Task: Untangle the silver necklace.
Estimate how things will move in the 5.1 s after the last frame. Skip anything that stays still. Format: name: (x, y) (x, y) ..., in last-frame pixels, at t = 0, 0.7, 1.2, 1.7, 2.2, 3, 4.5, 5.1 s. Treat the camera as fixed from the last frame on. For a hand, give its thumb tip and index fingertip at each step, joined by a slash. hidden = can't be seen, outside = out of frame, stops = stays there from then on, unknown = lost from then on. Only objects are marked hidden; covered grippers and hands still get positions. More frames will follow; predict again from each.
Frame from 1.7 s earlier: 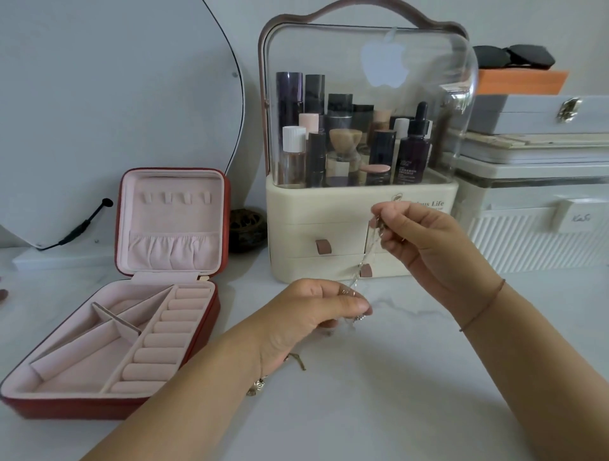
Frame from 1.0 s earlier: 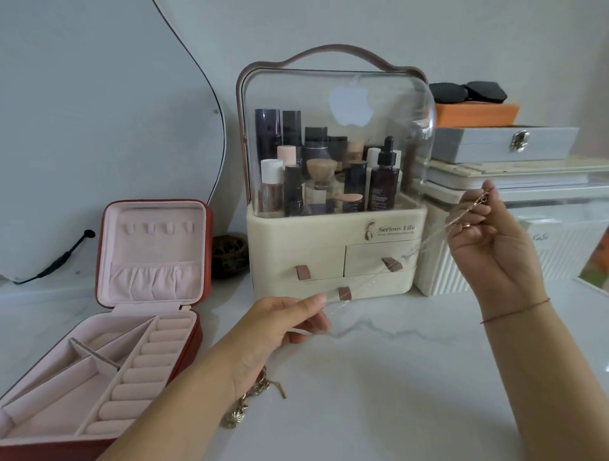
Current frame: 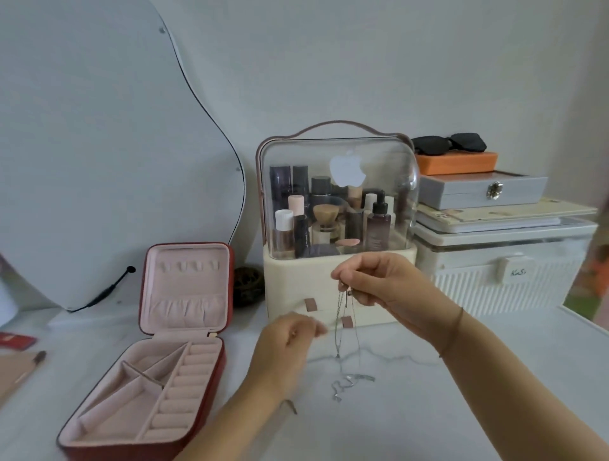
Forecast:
silver necklace with small pendant: (343, 328) (323, 340) (306, 312) (312, 295) (327, 330) (341, 301) (374, 355) (391, 394)
silver necklace with oval pendant: (347, 366) (333, 380) (336, 344) (323, 382) (366, 409) stops
left hand: (311, 315)/(329, 331) (310, 255)/(318, 259) (252, 208)/(258, 212) (288, 226)/(301, 231) (343, 232)/(353, 243) (323, 324)/(322, 310) (303, 313)/(307, 311) (333, 329)/(339, 330)
right hand: (340, 276)/(334, 279) (379, 307)/(358, 305) (422, 395)/(408, 410) (375, 389)/(365, 393) (323, 316)/(311, 311) (393, 253)/(378, 268) (464, 404)/(448, 389) (472, 438)/(459, 432)

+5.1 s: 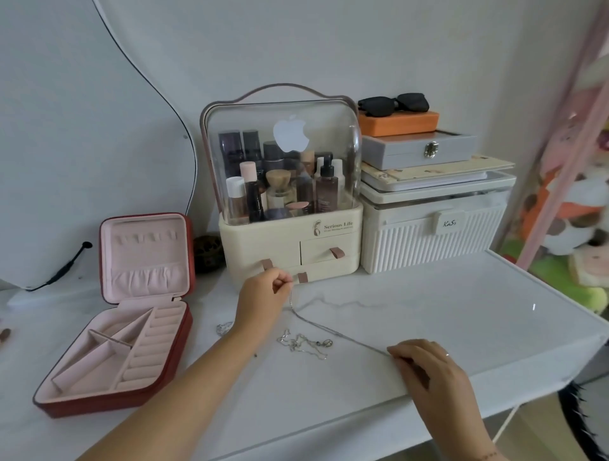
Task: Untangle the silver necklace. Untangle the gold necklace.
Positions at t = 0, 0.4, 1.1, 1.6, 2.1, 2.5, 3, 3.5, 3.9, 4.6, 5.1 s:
silver necklace with small pendant: (335, 332) (343, 335) (351, 341) (357, 329) stops
silver necklace with oval pendant: (304, 343) (304, 343) (304, 343) (304, 343) (304, 343) (312, 344) (321, 315) (319, 349) (321, 350) (333, 334) (331, 334)
left hand: (289, 284)/(293, 285) (300, 296)/(308, 288) (327, 304)/(321, 288) (335, 306)/(325, 282) (299, 336)/(301, 318) (324, 336)/(330, 324) (273, 295)/(278, 296) (276, 298)/(287, 287) (273, 312)/(286, 304) (314, 307)/(306, 284) (227, 323)/(229, 307)
right hand: (397, 357)/(387, 354) (402, 381)/(386, 361) (397, 400)/(391, 364) (390, 403)/(386, 365) (324, 336)/(321, 327) (321, 315)/(321, 318) (385, 344)/(382, 347) (368, 383)/(366, 379) (372, 379)/(368, 367) (360, 402)/(354, 373) (258, 358)/(258, 343)

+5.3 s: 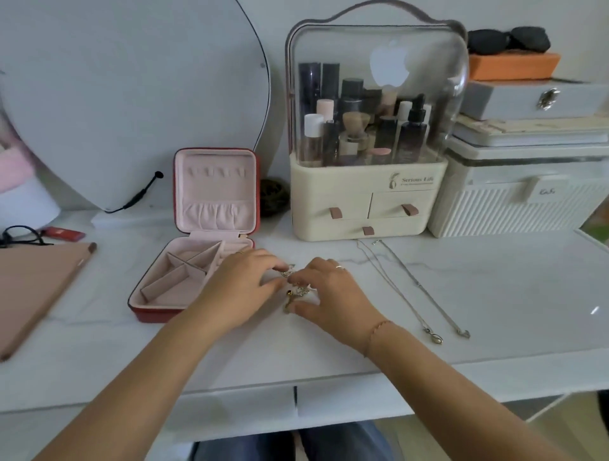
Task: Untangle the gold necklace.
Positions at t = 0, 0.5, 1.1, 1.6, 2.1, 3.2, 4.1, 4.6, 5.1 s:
tangled gold necklace: (296, 289) (278, 296) (323, 227) (336, 235) (341, 230) (344, 230) (347, 220) (341, 224) (345, 232)
left hand: (284, 273)/(288, 262) (284, 274)/(289, 267) (334, 236)/(338, 240) (335, 227)/(336, 233) (332, 231)/(337, 236) (342, 242)/(343, 242) (321, 222)/(309, 228) (310, 264)/(320, 237) (333, 246)/(343, 234)
right hand: (289, 306)/(287, 284) (292, 296)/(295, 297) (331, 205)/(326, 195) (339, 214)/(330, 197) (350, 211)/(345, 202) (344, 207)/(338, 202) (364, 195)/(359, 189) (357, 192)/(357, 183) (348, 206)/(344, 195)

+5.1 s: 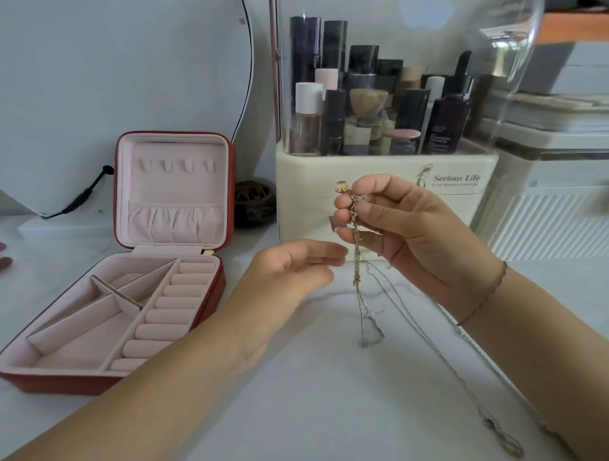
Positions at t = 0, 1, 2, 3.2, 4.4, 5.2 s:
tangled gold necklace: (357, 252) (334, 263) (339, 244) (326, 260) (337, 264) (339, 260)
left hand: (333, 272)/(349, 253) (299, 212)/(293, 251) (290, 242)/(289, 259) (331, 253)/(331, 257) (319, 236)/(332, 247) (324, 252)/(323, 236)
right hand: (358, 210)/(351, 194) (336, 248)/(325, 257) (358, 220)/(344, 215) (332, 251)/(323, 239) (341, 252)/(338, 255) (352, 235)/(332, 233)

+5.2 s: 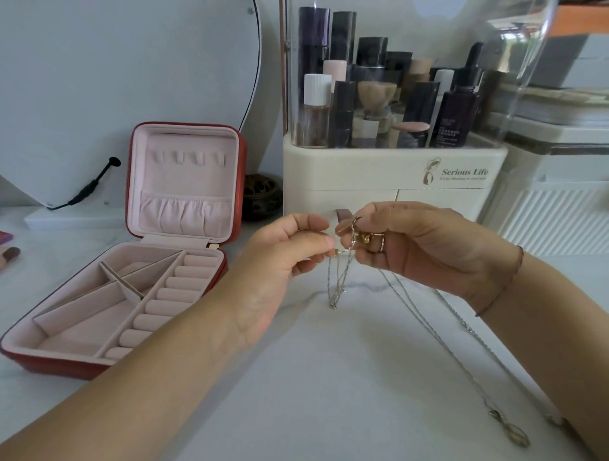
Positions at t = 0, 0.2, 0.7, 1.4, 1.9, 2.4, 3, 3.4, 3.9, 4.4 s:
tangled gold necklace: (346, 252) (362, 228) (360, 216) (354, 242) (347, 257) (337, 256) (335, 261) (336, 258) (354, 249) (351, 246)
left hand: (332, 243)/(331, 228) (317, 238)/(316, 226) (291, 203)/(297, 228) (306, 225)/(311, 247) (352, 231)/(353, 229) (337, 240)/(340, 251) (343, 244)/(341, 255) (330, 242)/(331, 255) (324, 247)/(344, 261) (353, 247)/(345, 260)
right hand: (360, 227)/(340, 226) (369, 214)/(363, 214) (374, 204)/(371, 210) (364, 202)/(356, 212) (343, 222)/(343, 227) (345, 224)/(342, 232) (336, 249)/(336, 252) (340, 258)/(346, 248) (356, 223)/(361, 225) (345, 227)/(351, 239)

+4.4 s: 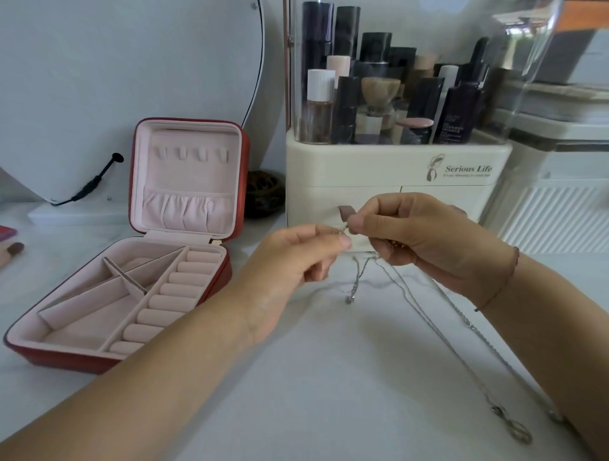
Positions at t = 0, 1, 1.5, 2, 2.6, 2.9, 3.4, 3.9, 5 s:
tangled gold necklace: (354, 242) (357, 210) (363, 205) (338, 222) (340, 236) (346, 241) (343, 249) (332, 246) (345, 252)
left hand: (356, 243)/(347, 256) (323, 222)/(308, 231) (320, 237)/(322, 241) (289, 209)/(293, 216) (302, 230)/(306, 244) (310, 227)/(315, 226) (333, 238)/(340, 245) (320, 224)/(330, 241) (346, 246)/(347, 248)
right hand: (348, 223)/(354, 235) (382, 179)/(385, 202) (406, 153)/(403, 175) (368, 216)/(380, 234) (366, 213)/(358, 203) (360, 222)/(351, 211) (355, 233)/(344, 225) (349, 246)/(339, 235) (351, 234)/(346, 229)

